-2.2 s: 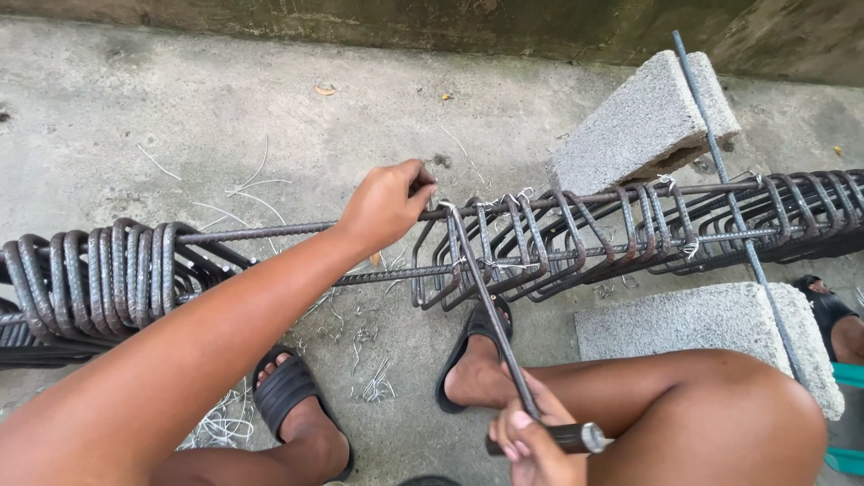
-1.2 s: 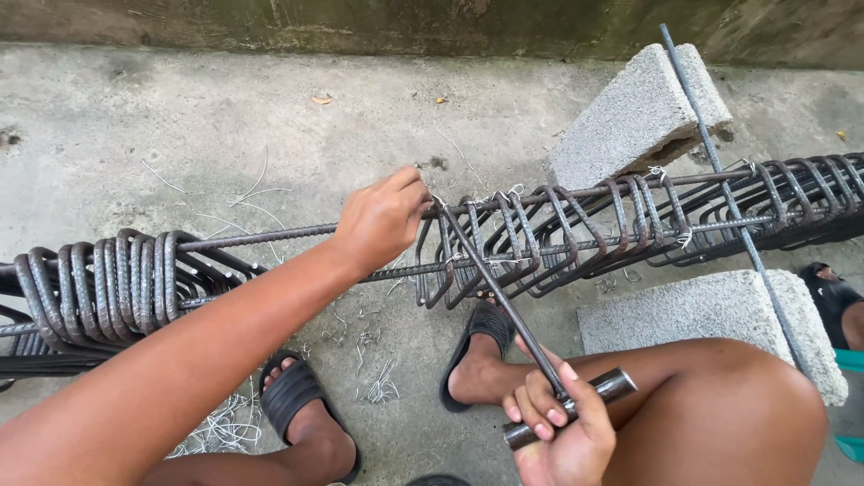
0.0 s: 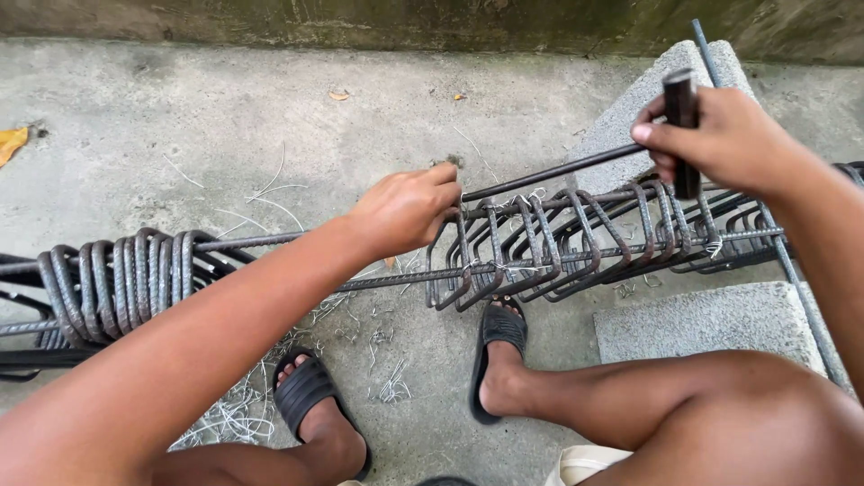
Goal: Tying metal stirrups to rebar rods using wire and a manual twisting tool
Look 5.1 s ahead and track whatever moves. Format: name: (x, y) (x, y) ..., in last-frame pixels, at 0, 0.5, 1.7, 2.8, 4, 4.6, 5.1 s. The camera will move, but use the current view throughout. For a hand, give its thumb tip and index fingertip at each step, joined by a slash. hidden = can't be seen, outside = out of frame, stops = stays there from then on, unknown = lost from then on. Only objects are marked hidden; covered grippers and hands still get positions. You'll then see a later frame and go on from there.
T-handled metal hook twisting tool: (574, 166) (548, 138) (576, 153) (553, 121) (477, 140) (429, 120) (371, 141)
left hand: (449, 205)/(444, 205) (454, 204)/(448, 204) (455, 207)/(450, 203) (463, 201)/(459, 200) (462, 205)/(457, 204) (463, 207)/(460, 210) (476, 212)/(469, 211)
right hand: (638, 134)/(644, 143) (592, 72)/(610, 94) (639, 84)/(645, 105) (598, 23)/(607, 45) (468, 63)/(477, 95) (377, 23)/(393, 47) (260, 84)/(290, 99)

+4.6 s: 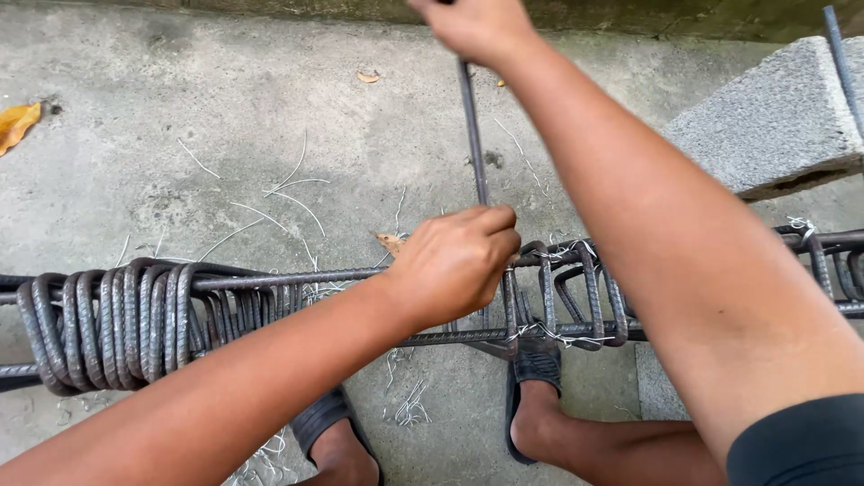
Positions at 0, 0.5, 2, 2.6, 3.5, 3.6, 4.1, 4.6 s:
T-handled metal hook twisting tool: (471, 119) (397, 151) (537, 407) (537, 373) (511, 370) (508, 373) (529, 374) (512, 413)
short silver tie wire: hidden hidden (505, 249) (505, 249) (486, 253) (482, 256) (509, 250) (487, 241)
left hand: (506, 249)/(501, 251) (522, 260)/(513, 255) outside (454, 265)/(477, 216) (460, 222)/(463, 241) (466, 224)/(464, 238) (468, 234)/(466, 247) (400, 244)/(413, 240)
right hand: outside/(433, 23) (260, 79)/(299, 96) outside outside/(525, 472) outside/(487, 482) outside/(486, 483) outside outside

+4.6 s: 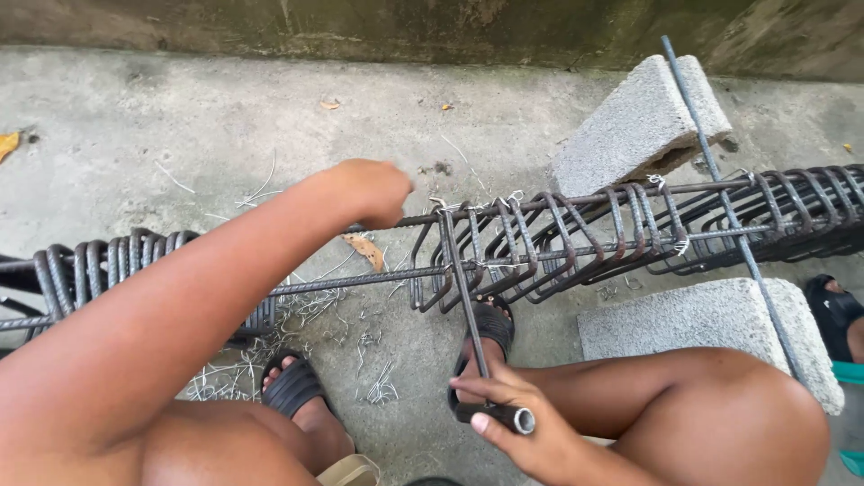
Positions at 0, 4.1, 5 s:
T-handled metal hook twisting tool: (471, 321) hidden (471, 228)
left hand: (376, 209)/(386, 211) (425, 208)/(417, 219) (451, 242)/(423, 234)

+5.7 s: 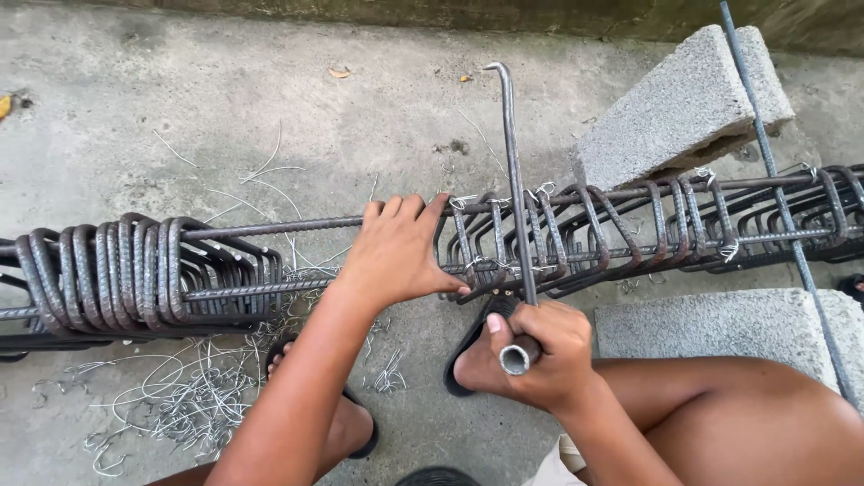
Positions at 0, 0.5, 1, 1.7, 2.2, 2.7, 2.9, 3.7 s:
T-handled metal hook twisting tool: (518, 209) (514, 187) (510, 188) (492, 210) (474, 217) (483, 219) (508, 192) (474, 211)
right hand: (493, 321)/(516, 346) (492, 303)/(514, 339) (485, 303)/(509, 338) (515, 318)/(514, 304) (501, 330)/(499, 310) (502, 320)/(515, 312) (512, 296)/(531, 303) (472, 288)/(484, 309)

